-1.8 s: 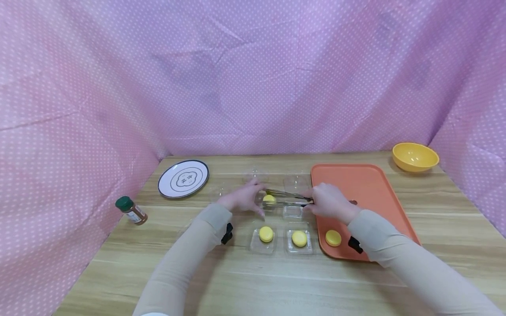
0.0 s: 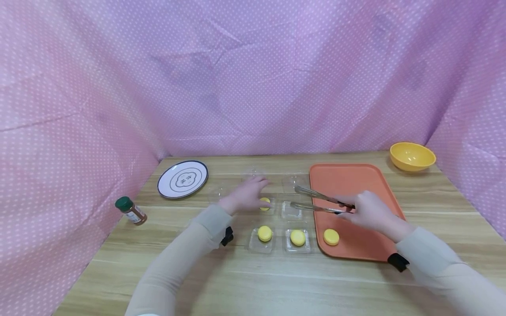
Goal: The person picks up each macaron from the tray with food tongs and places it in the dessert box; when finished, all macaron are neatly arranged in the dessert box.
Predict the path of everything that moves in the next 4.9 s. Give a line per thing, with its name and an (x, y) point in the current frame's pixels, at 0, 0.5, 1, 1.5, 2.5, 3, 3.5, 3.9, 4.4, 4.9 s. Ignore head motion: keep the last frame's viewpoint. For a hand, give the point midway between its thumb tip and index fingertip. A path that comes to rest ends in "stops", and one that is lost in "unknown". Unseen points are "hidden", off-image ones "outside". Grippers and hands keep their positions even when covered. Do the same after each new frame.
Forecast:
metal food tongs: (341, 206) (357, 210) (368, 213) (375, 218) (381, 236) (379, 239) (380, 239) (381, 238) (381, 237) (379, 233)
left hand: (271, 195) (285, 203) (288, 206) stops
right hand: (335, 209) (353, 213) (364, 216) (372, 222) (380, 240) (376, 243) (375, 245) (376, 244) (376, 241) (375, 237)

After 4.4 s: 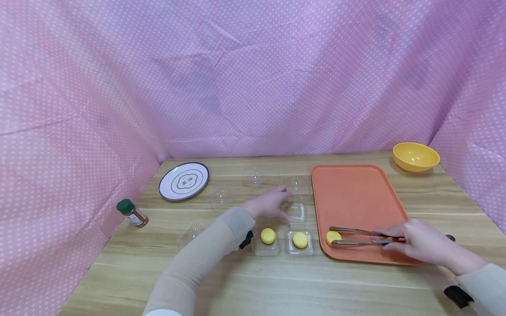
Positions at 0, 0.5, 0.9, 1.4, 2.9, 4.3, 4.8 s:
metal food tongs: (384, 239) (382, 235) (381, 226) (379, 215) (348, 198) (338, 203) (347, 200)
yellow macaron: (334, 238) (331, 235) (330, 224) (327, 211) (302, 197) (293, 209) (294, 209)
right hand: (380, 243) (379, 239) (378, 230) (376, 218) (341, 201) (333, 205) (340, 204)

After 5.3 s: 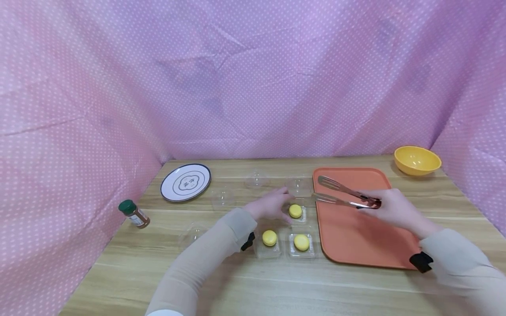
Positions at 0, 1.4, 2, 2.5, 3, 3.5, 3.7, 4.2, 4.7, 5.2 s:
metal food tongs: (364, 201) (435, 207) (435, 213) stops
left hand: (293, 213) (294, 213) (294, 213) (294, 213) (294, 214) (295, 213) (294, 208) (278, 202) (243, 209) (214, 226)
right hand: (359, 204) (433, 203) (436, 209) (439, 212) (438, 211) (437, 204) (426, 203) (390, 209) (360, 217) (337, 224)

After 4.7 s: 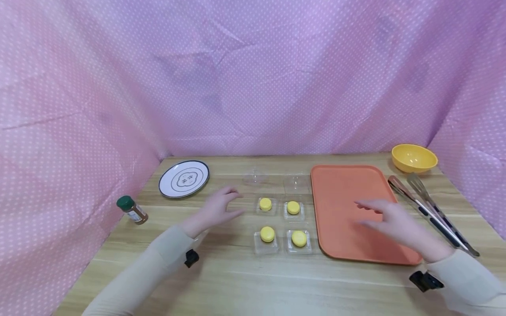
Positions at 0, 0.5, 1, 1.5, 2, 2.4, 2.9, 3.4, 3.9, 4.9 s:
clear plastic dome lid: (194, 232) (194, 232) (194, 232) (195, 232) (193, 232) (191, 227) (200, 217) (221, 208) (245, 204) (279, 205)
left hand: (242, 206) (213, 223) (207, 232) (199, 235) (195, 230) (192, 222) (205, 211) (223, 203) (243, 197) (274, 198)
right hand: (357, 214) (334, 220) (321, 226) (316, 230) (307, 233) (304, 233) (298, 229) (295, 226) (290, 221) (290, 213)

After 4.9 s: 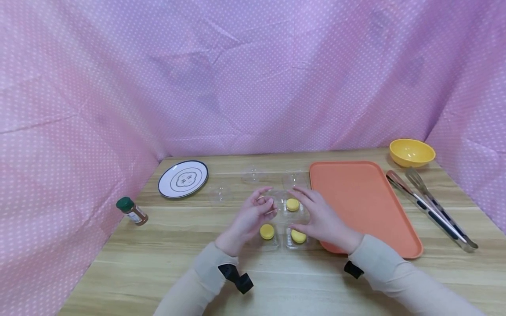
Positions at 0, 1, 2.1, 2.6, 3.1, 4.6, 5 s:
clear plastic dome lid: (276, 203) (292, 219) (297, 232) stops
left hand: (272, 196) (284, 223) (289, 233) (290, 238) (292, 240) (285, 233) (271, 226)
right hand: (288, 211) (298, 222) (303, 232) (303, 237) stops

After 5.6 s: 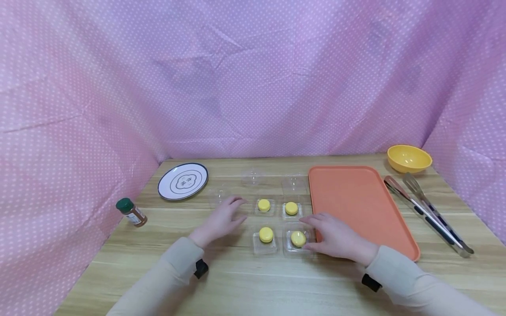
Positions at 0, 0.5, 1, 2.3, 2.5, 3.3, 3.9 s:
clear plastic dome lid: (220, 195) (220, 195) (220, 195) (223, 196) (223, 196) (219, 194) (232, 191)
left hand: (244, 210) (232, 202) (229, 201) (230, 202) (228, 201) (221, 193) (234, 187)
right hand: (301, 235) (299, 234) (297, 229) (290, 224) (290, 225) (289, 224) (286, 212)

